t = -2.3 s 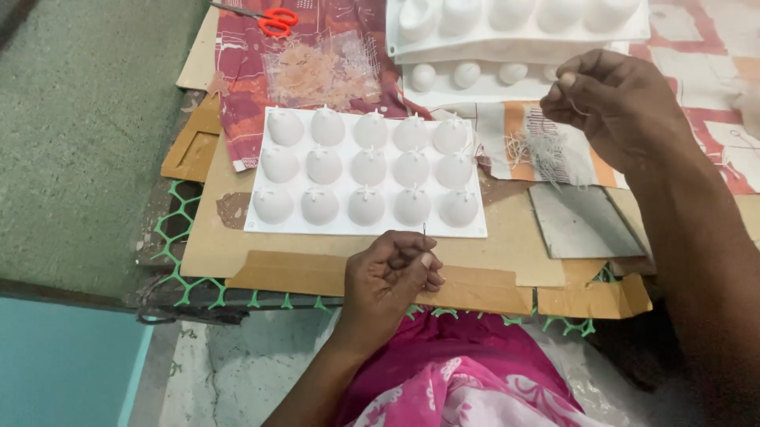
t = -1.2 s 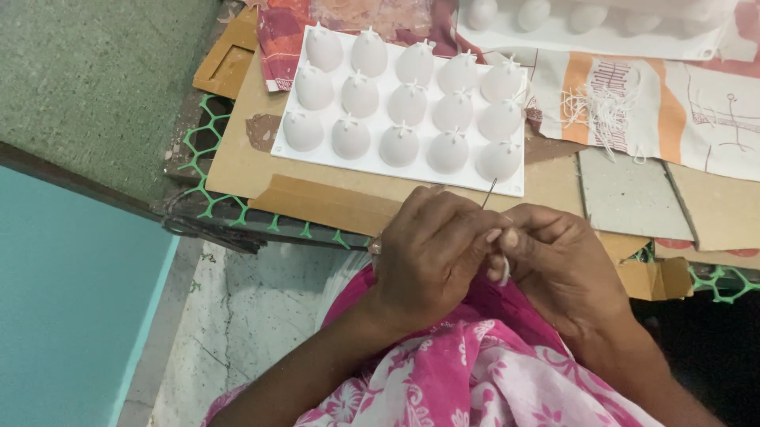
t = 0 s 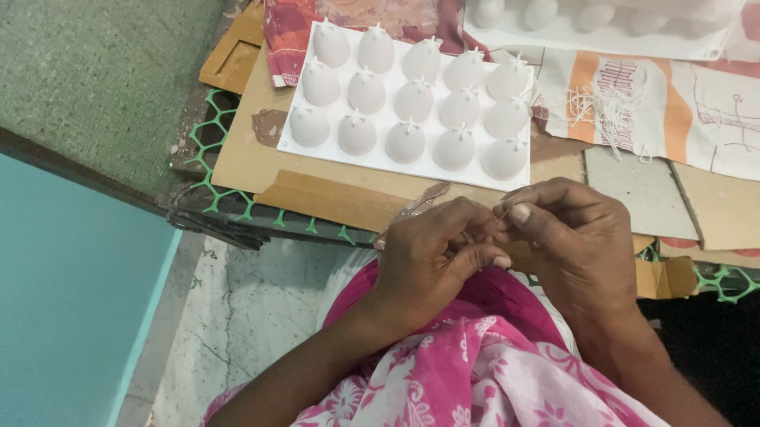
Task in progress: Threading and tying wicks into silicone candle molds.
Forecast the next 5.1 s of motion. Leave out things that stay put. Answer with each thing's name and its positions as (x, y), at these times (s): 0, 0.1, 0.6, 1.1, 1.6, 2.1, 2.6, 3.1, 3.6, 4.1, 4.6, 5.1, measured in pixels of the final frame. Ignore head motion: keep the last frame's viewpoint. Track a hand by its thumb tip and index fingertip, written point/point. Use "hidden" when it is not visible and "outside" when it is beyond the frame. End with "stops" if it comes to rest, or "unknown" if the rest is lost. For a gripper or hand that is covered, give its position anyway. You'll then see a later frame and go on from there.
white silicone mold with fifteen egg-shaped cavities: (411, 104) (411, 104) (411, 104) (411, 104) (411, 104) (411, 104) (411, 104) (421, 112) (418, 104) (415, 106) (423, 105) (435, 113)
long thin metal needle: hidden hidden hidden hidden hidden (507, 212) (496, 115) (484, 11) (480, 9) (460, 29) (456, 44) (452, 34)
short white wick string: (501, 211) (501, 211) (501, 214) (500, 214) (500, 215) (509, 223) (625, 92) (509, 3) (499, 1) (468, 23) (456, 27) (443, 31)
left hand: (509, 253)/(494, 228) (508, 254)/(494, 229) (505, 256)/(493, 229) (507, 257)/(494, 230) (500, 252)/(488, 228) (493, 246)/(480, 223) (415, 71)/(409, 55) (425, 47)/(421, 30) (428, 49)/(424, 40) (422, 44)/(418, 41) (428, 44)/(426, 35) (431, 47)/(435, 23)
right hand: (518, 212)/(517, 203) (517, 213)/(517, 203) (519, 214)/(514, 205) (517, 214)/(513, 207) (515, 216)/(510, 207) (521, 202)/(519, 198) (647, 38)/(644, 42) outside outside (475, 9)/(481, 10) (489, 27)/(472, 31) (434, 77)/(412, 62)

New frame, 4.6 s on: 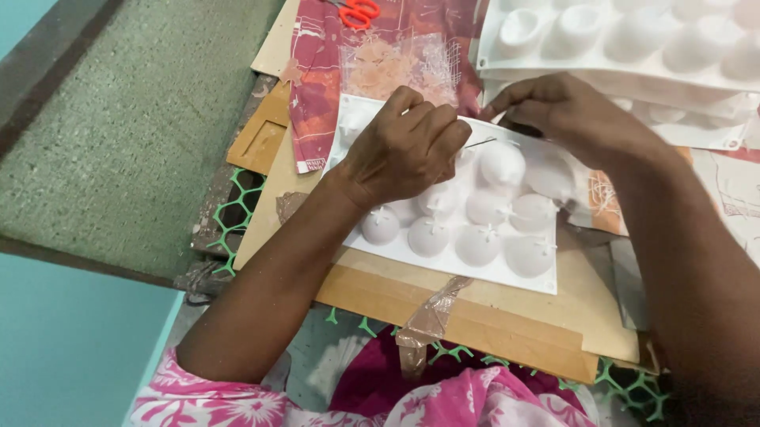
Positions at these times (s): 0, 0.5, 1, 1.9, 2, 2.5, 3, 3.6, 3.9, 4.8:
white silicone mold with fifteen egg-shaped cavities: (444, 192) (458, 207) (449, 199) (447, 201) (445, 204) (440, 181) (443, 189) stops
long thin metal needle: (479, 144) (475, 136) hidden hidden hidden hidden (520, 114) hidden hidden (537, 289)
short white wick string: (477, 124) (465, 127) (453, 131) (449, 125) (450, 131) (427, 104) hidden hidden hidden hidden
short white wick string: hidden hidden hidden hidden hidden hidden hidden hidden (624, 159) (545, 288)
left hand: (450, 141)/(450, 136) (453, 145)/(458, 128) (434, 133)/(438, 122) (433, 136)/(432, 121) (435, 139)/(432, 125) (423, 114)/(415, 96) (497, 125)/(501, 116) (480, 297)/(496, 276) (485, 311)/(498, 289) (516, 323)/(524, 298)
right hand: (508, 115)/(491, 116) (456, 168)/(433, 150) (438, 180)/(423, 166) (513, 168)/(504, 158) (520, 154)/(510, 145) (589, 122)/(579, 114) (550, 136)/(547, 122) (625, 186)/(620, 176) (624, 150)/(631, 149) (561, 292)/(557, 292)

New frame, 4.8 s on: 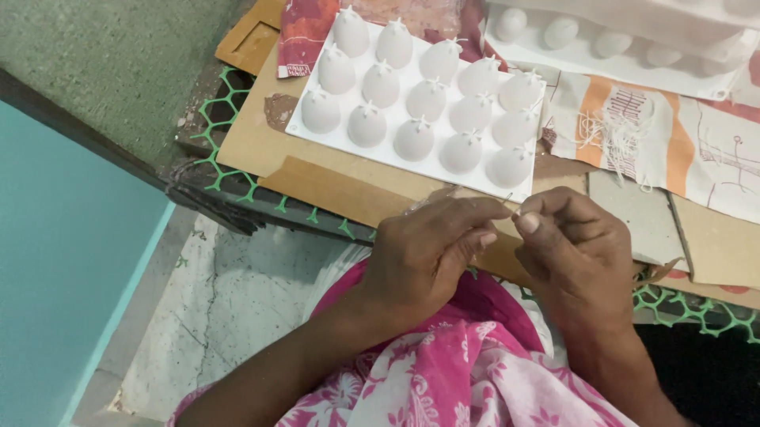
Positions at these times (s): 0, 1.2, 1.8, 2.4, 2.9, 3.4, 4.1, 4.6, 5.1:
white silicone mold with fifteen egg-shaped cavities: (423, 104) (423, 104) (423, 104) (423, 104) (423, 104) (423, 104) (423, 104) (423, 104) (434, 117)
long thin metal needle: (507, 199) (485, 188) (502, 223) (500, 226) (499, 230) (506, 222) (516, 211) (472, 112) (431, 20)
short white wick string: (514, 213) (502, 225) (502, 227) (501, 228) (499, 231) (500, 219) (498, 222) (486, 110) outside
left hand: (483, 233)/(494, 206) (495, 228)/(497, 213) (500, 261)/(496, 247) (501, 262)/(496, 246) (495, 261)/(489, 250) (491, 263)/(485, 249) (478, 264)/(471, 247) (402, 22)/(392, 17) (401, 50)/(399, 41)
right hand: (528, 216)/(524, 218) (516, 223)/(513, 219) (520, 221)/(520, 211) (518, 225)/(519, 212) (516, 227)/(513, 215) (509, 226)/(505, 221) (547, 202)/(523, 174) outside/(566, 2) outside

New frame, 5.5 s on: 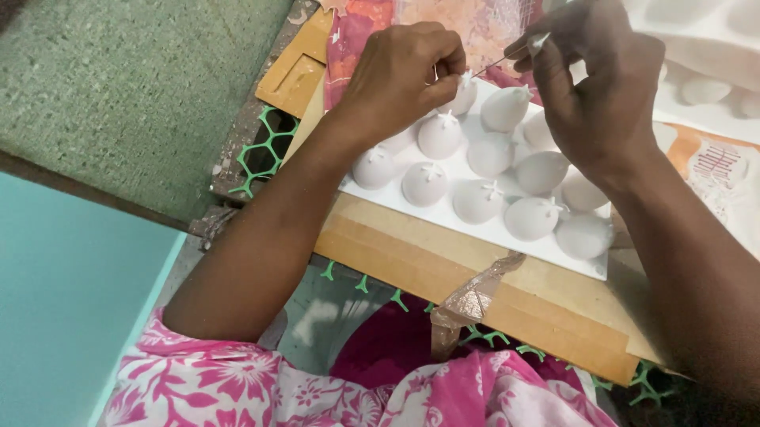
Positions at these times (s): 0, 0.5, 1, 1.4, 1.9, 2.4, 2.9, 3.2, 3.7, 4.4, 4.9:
white silicone mold with fifteen egg-shaped cavities: (487, 159) (489, 157) (506, 185) (502, 190) (510, 184) (495, 165) stops
long thin metal needle: (492, 64) (475, 78) hidden hidden hidden (691, 21) (494, 276) (507, 285) (536, 295) (572, 287) (596, 276)
short white wick string: (540, 40) (484, 77) (462, 102) (466, 109) (457, 64) hidden hidden hidden hidden hidden hidden
short white wick string: hidden hidden hidden hidden hidden hidden hidden outside outside (638, 323) (597, 341)
left hand: (452, 79)/(449, 69) (454, 82)/(452, 68) (462, 85)/(474, 67) (471, 103)/(484, 72) (454, 67)/(456, 45) (475, 36)/(486, 27) (517, 310)/(521, 295) (508, 312)/(526, 288) (539, 324)/(556, 303) (535, 327)/(587, 308) (615, 348)/(597, 322)
right hand: (546, 36)/(547, 38) (488, 81)/(496, 67) (574, 99)/(535, 103) (506, 115)/(479, 90) (541, 99)/(522, 86) (752, 47)/(759, 42) (647, 325)/(639, 309) outside outside (681, 330)/(686, 320) (603, 325)/(624, 275)

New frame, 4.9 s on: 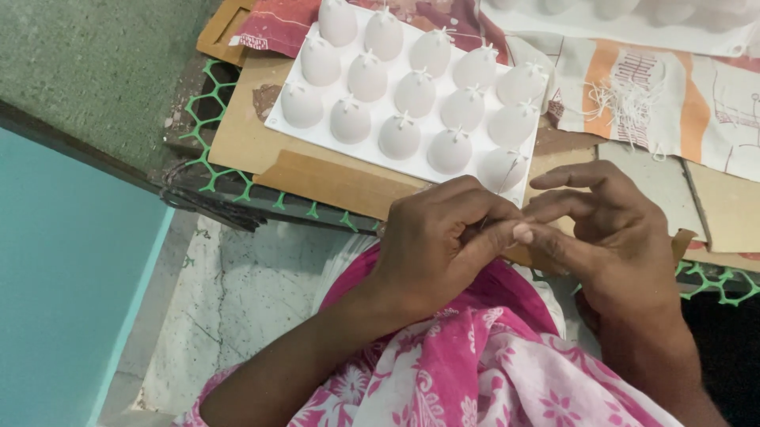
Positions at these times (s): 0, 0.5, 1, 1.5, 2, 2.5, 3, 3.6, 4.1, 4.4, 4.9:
white silicone mold with fifteen egg-shaped cavities: (412, 96) (412, 96) (412, 96) (412, 96) (412, 96) (412, 96) (432, 108) (434, 137) (446, 126) stops
long thin metal needle: (508, 176) (511, 180) (523, 212) (522, 212) (519, 215) (518, 208) (553, 199) (479, 140) (411, 91) (408, 88) (418, 97)
short white wick string: (518, 237) (514, 252) (525, 244) (525, 243) (523, 244) (522, 222) (617, 189) (564, 127) (442, 107) (441, 102) (426, 94)
left hand: (528, 234)/(515, 219) (514, 223)/(517, 210) (489, 240)/(516, 230) (493, 240)/(517, 230) (479, 243)/(509, 236) (468, 241)/(501, 236) (358, 123)/(342, 91) (373, 147)/(356, 151) (377, 103)/(375, 109) (384, 106)/(378, 107) (393, 100)/(384, 94)
right hand: (527, 229)/(542, 184) (523, 223)/(518, 220) (542, 210)/(543, 196) (542, 209)/(543, 198) (535, 211)/(532, 202) (547, 200)/(531, 186) (646, 169)/(647, 178) (549, 122)/(560, 129) (451, 65)/(455, 63) (446, 58)/(454, 52) (433, 87)/(439, 81)

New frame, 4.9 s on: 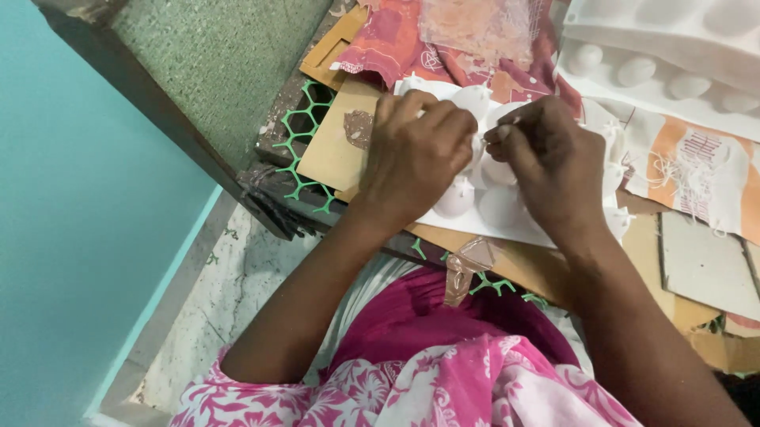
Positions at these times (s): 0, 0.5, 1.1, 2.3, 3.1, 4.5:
white silicone mold with fifteen egg-shaped cavities: (505, 164) (522, 152) (506, 146) (512, 165) (524, 146) (507, 195)
long thin metal needle: (487, 140) (568, 109) (571, 111) hidden hidden hidden
short white wick string: (496, 138) (577, 123) (581, 127) (466, 138) hidden hidden
left hand: (468, 139)/(461, 133) (433, 153)/(453, 135) (458, 157)/(454, 127) (390, 143)/(371, 146) (381, 109)/(374, 101) (410, 270)/(411, 257)
right hand: (502, 133)/(508, 128) (589, 102)/(591, 101) (589, 107)/(593, 103) (529, 130)/(519, 120) (507, 153)/(518, 133) (505, 166)/(517, 139)

